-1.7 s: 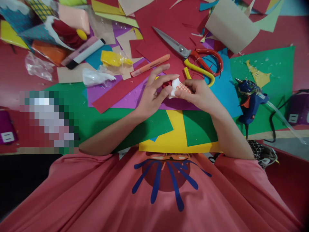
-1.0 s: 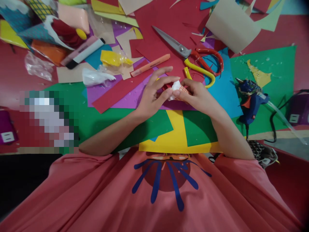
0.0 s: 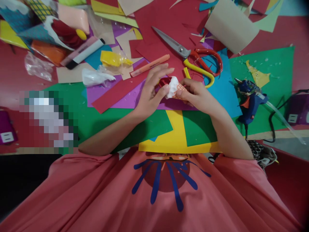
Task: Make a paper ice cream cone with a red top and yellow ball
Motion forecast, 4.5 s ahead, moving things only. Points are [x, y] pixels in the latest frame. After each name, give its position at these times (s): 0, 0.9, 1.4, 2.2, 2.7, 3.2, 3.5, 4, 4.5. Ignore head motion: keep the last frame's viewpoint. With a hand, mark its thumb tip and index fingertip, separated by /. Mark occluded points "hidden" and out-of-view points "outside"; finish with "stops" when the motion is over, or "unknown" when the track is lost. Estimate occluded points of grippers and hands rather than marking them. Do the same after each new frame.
paper ice cream cone with red top and yellow ball: [173, 87] [167, 71] [174, 78] [171, 81] [171, 81] [172, 78] [171, 79] [173, 80] [175, 77]
left hand: [169, 87]/[175, 70] [168, 88]/[158, 66] [173, 94]/[170, 72] [176, 77]/[179, 87] [177, 84]/[175, 90] [177, 93]/[173, 82] [177, 91]/[172, 82] [174, 94]/[169, 80] [175, 84]/[164, 79]
right hand: [170, 92]/[179, 93] [170, 95]/[172, 88] [176, 86]/[181, 87] [184, 84]/[177, 76] [183, 85]/[177, 79] [180, 95]/[168, 80] [180, 97]/[167, 86] [178, 97]/[168, 81] [179, 94]/[170, 72]

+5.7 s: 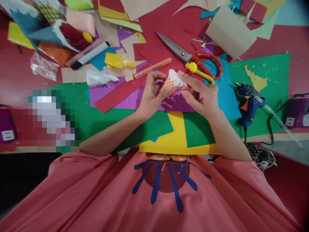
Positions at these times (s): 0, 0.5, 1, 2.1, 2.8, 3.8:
paper ice cream cone with red top and yellow ball: [176, 81] [174, 80] [176, 79] [177, 88] [177, 96] [174, 98]
left hand: [170, 89]/[165, 80] [175, 93]/[166, 81] [173, 94]/[169, 82] [168, 92]/[170, 80] [171, 96]/[175, 91] [174, 97]/[177, 94]
right hand: [182, 93]/[176, 75] [179, 94]/[173, 75] [181, 85]/[185, 55] [181, 85]/[175, 75] [175, 93]/[171, 82] [170, 105]/[171, 94]

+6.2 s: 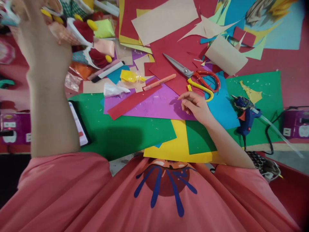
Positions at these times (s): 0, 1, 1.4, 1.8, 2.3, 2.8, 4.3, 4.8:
scissors with red and yellow handles: [192, 75] [192, 76] [189, 86] [188, 91] stops
orange pen: [160, 82] [136, 70] [130, 69] stops
long red paper strip: [132, 102] [115, 95] [121, 106] stops
large beige paper sheet: hidden hidden hidden hidden hidden hidden [177, 60] [158, 70]
stack of colored paper sheets: [164, 19] [164, 19] [164, 19] [164, 19] [166, 9] [166, 6] [166, 9] [165, 17]
wide red paper offcut: [170, 64] [170, 64] [170, 69] [172, 78] [172, 65] stops
left hand: [66, 25]/[39, 1] [145, 90]/[144, 73] [157, 94]/[160, 79] [170, 56]/[176, 54] [161, 37]/[168, 27] [169, 34]/[170, 33] [175, 45]/[174, 42] [158, 89]/[171, 82]
right hand: [179, 100]/[179, 101] [192, 94]/[188, 84] [191, 102]/[187, 96] [191, 83]/[187, 81] [195, 62]/[186, 56] [194, 53]/[188, 55] [198, 77]/[188, 74] [192, 102]/[195, 80]

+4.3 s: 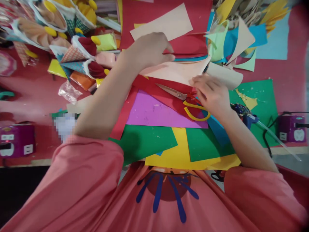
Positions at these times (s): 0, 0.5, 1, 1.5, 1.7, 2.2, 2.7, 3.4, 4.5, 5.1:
scissors with red and yellow handles: [187, 98] [187, 98] [187, 94] [193, 73] [192, 71] [192, 64] stops
large beige paper sheet: [176, 71] [158, 81] [163, 120] [162, 121] [162, 120] [170, 120] [172, 123] [170, 125] [177, 128] [174, 124]
curled beige paper piece: [225, 76] [225, 76] [225, 76] [227, 67] [226, 65] [226, 52] stops
stack of colored paper sheets: [165, 27] [165, 36] stops
left hand: [175, 57]/[173, 54] [159, 98]/[171, 91] [169, 142]/[177, 129] [169, 148]/[177, 133] [174, 152]/[177, 134] [166, 133]/[169, 118] [160, 134]/[165, 120] [157, 134]/[163, 122] [146, 121]/[144, 103] [144, 128]/[151, 119]
right hand: [197, 87]/[187, 84] [192, 110]/[194, 90] [201, 105]/[196, 97] [202, 86]/[199, 77] [202, 82]/[200, 71] [185, 133]/[184, 119] [202, 124]/[207, 109] [202, 102]/[201, 94] [175, 146]/[169, 133] [168, 153]/[165, 139]

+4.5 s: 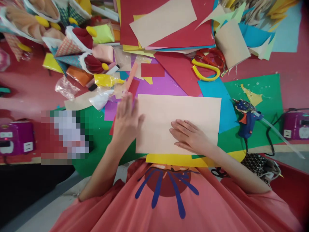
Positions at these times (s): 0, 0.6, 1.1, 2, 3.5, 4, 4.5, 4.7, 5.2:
large beige paper sheet: [178, 125] [176, 121] [178, 118] [182, 122] stops
left hand: [146, 118]/[144, 99] [145, 125]/[151, 116] [133, 127]/[134, 108] [180, 137]/[182, 118] [182, 132]/[184, 115] [182, 132]/[184, 115] [177, 130]/[180, 115] [164, 127]/[166, 111] [153, 125]/[153, 107]
right hand: [176, 143]/[170, 130] [169, 151]/[166, 136] [180, 135]/[181, 140] [189, 128]/[186, 115] [188, 117]/[185, 105] stops

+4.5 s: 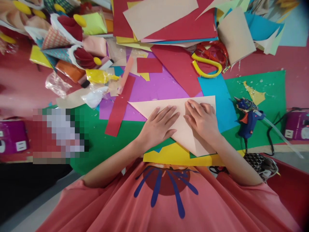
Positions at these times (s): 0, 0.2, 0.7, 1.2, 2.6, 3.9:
left hand: [175, 130]/[179, 114] [161, 126]/[163, 109] [150, 123]/[150, 105] [151, 122]/[149, 104] [145, 124]/[143, 107] [171, 152]/[178, 137]

